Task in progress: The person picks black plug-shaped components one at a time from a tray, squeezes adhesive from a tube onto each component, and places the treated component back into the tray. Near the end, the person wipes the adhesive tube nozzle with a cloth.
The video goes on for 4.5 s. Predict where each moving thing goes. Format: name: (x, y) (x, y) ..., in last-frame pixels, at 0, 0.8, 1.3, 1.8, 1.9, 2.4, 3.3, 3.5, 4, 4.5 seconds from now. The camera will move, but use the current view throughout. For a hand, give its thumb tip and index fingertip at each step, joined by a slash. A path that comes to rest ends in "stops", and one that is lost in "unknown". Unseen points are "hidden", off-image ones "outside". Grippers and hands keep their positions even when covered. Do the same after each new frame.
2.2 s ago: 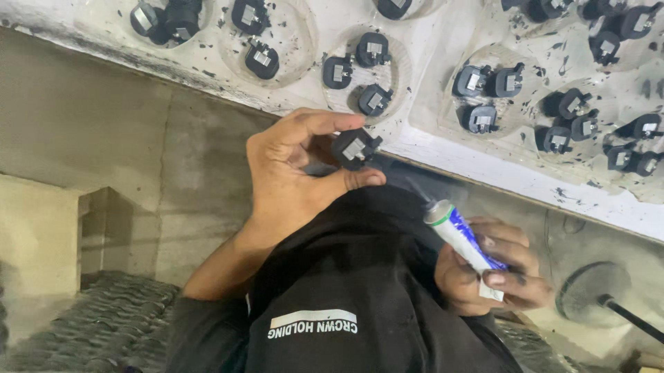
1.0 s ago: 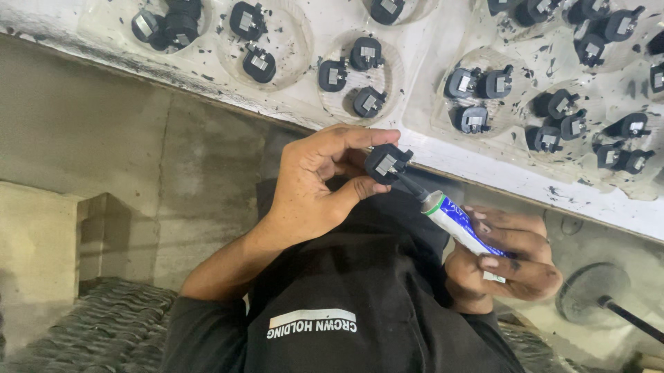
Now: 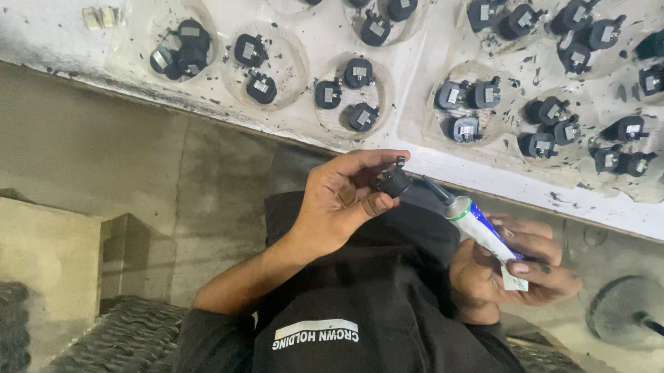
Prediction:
blue and white adhesive tube: (479, 230) (478, 214) (463, 224) (463, 224) (463, 224) (507, 224) (503, 207) (497, 204) (507, 202) (464, 231)
black plug-shaped component: (393, 181) (400, 186) (403, 186) (400, 184) (398, 184) (275, 95) (288, 68) stops
black plug-shaped component: (163, 60) (163, 60) (163, 60) (163, 60) (163, 60) (163, 60) (163, 60) (164, 61) (155, 54) (352, 165)
left hand: (389, 199)/(396, 156) (398, 204)/(406, 162) (394, 203)/(406, 164) (388, 199)/(404, 163) (383, 197)/(402, 161) (293, 107)/(265, 72) (160, 67)/(137, 53) (160, 84)/(138, 54) (178, 95)/(128, 49) (364, 185)/(357, 139)
right hand: (490, 244)/(529, 263) (482, 217)/(526, 243) (479, 225)/(514, 252) (474, 239)/(506, 255) (477, 229)/(505, 254) (516, 222)/(552, 256) (503, 211)/(547, 232) (494, 211)/(541, 230) (508, 215)/(546, 222) (464, 247)/(516, 254)

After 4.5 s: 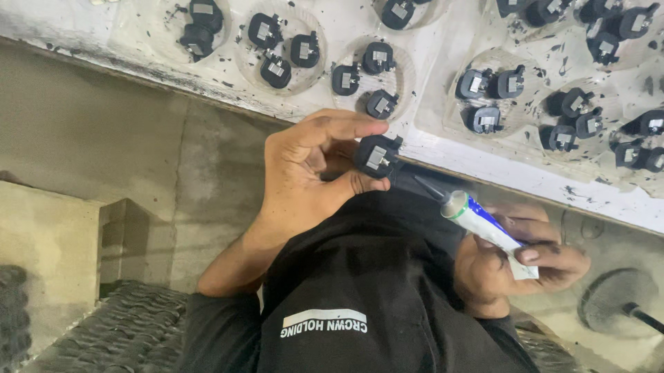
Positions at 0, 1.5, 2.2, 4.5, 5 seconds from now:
blue and white adhesive tube: (482, 225) (472, 223) (476, 222) (524, 206) (515, 205)
black plug-shaped component: (377, 155) (398, 162) (416, 174) hidden (176, 4)
black plug-shaped component: (197, 39) (197, 39) (197, 39) (158, 43) (361, 122)
left hand: (385, 176)/(380, 127) (402, 185)/(405, 142) (403, 191)/(420, 155) (162, 54)/(163, 47) (358, 152)/(332, 116)
right hand: (483, 241)/(535, 249) (488, 224)/(526, 252) (493, 217)/(526, 253) (528, 209)/(567, 229) (516, 202)/(555, 217)

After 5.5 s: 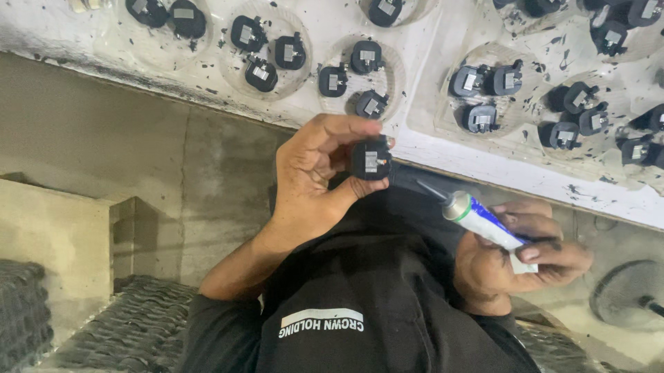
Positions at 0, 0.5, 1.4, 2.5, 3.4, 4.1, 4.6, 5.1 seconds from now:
blue and white adhesive tube: (483, 224) (459, 229) (460, 224) (471, 222) (489, 218) (485, 213) (484, 212) (489, 212)
black plug-shaped component: (370, 160) (384, 163) (385, 157) (399, 175) (171, 58) (165, 49) hidden hidden
left hand: (384, 178)/(371, 133) (386, 177)/(386, 138) (389, 177)/(388, 131) (387, 191)/(405, 158) (193, 81)/(156, 50) (173, 70)/(141, 69) (175, 47)/(136, 48) (166, 32)/(133, 12)
right hand: (487, 237)/(537, 247) (470, 257)/(510, 260) (465, 251)/(501, 253) (487, 230)/(521, 253) (514, 228)/(538, 249) (482, 219)/(528, 241) (481, 212)/(529, 238) (494, 211)/(537, 242)

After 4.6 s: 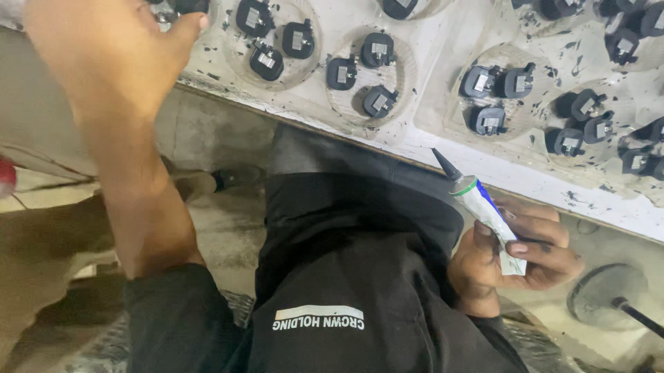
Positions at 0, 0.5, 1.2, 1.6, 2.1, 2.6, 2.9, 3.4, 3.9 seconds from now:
blue and white adhesive tube: (487, 216) (492, 215) (477, 217) (459, 230) (457, 227) (461, 229) (493, 235) (478, 230) (478, 223)
black plug-shaped component: (190, 4) outside (370, 154) (390, 163) (393, 163) (393, 159) (411, 178) (417, 184) (405, 176)
left hand: (174, 25)/(132, 24) (165, 9)/outside (375, 168)/(351, 121) (389, 173)/(391, 136) (389, 179)/(396, 137) (391, 178)/(396, 131) (409, 199)/(414, 155) (407, 206)/(419, 162) (396, 192)/(408, 149)
right hand: (484, 216)/(530, 244) (497, 215)/(537, 248) (481, 228)/(525, 240) (468, 230)/(504, 256) (456, 242)/(494, 257) (471, 233)/(496, 253) (507, 258)/(533, 268) (500, 228)/(524, 262) (497, 221)/(528, 257)

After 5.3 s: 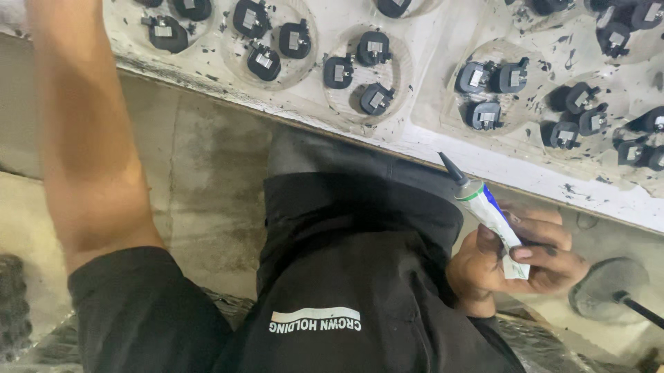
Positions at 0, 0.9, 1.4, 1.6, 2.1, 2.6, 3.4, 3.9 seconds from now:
blue and white adhesive tube: (491, 217) (516, 201) (497, 220) (481, 236) (470, 235) (467, 233) (471, 231) (485, 232)
black plug-shaped component: hidden hidden (381, 130) (396, 153) (402, 161) (405, 164) (409, 160) (428, 184)
right hand: (489, 221)/(533, 249) (518, 208)/(551, 220) (497, 223)/(544, 247) (489, 260)/(528, 261) (470, 273)/(508, 264) (461, 247)/(495, 260) (460, 245)/(506, 261) (495, 244)/(525, 259)

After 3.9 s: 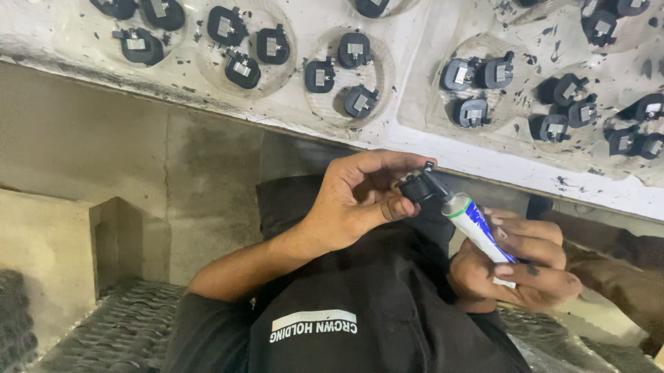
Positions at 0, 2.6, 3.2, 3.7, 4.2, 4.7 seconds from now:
blue and white adhesive tube: (476, 231) (521, 189) (460, 213) (451, 217) (453, 218) (463, 217)
black plug-shaped component: hidden outside (381, 157) (383, 160) (385, 158) (389, 162)
left hand: (411, 207)/(419, 165) (238, 33)/outside (385, 171)/(380, 129) (378, 176)/(383, 131) (384, 177)/(388, 131) (390, 183)/(393, 136)
right hand: (487, 244)/(518, 256) (526, 200)/(550, 195) (468, 209)/(506, 238) (465, 210)/(489, 243) (457, 213)/(486, 244) (473, 208)/(510, 244)

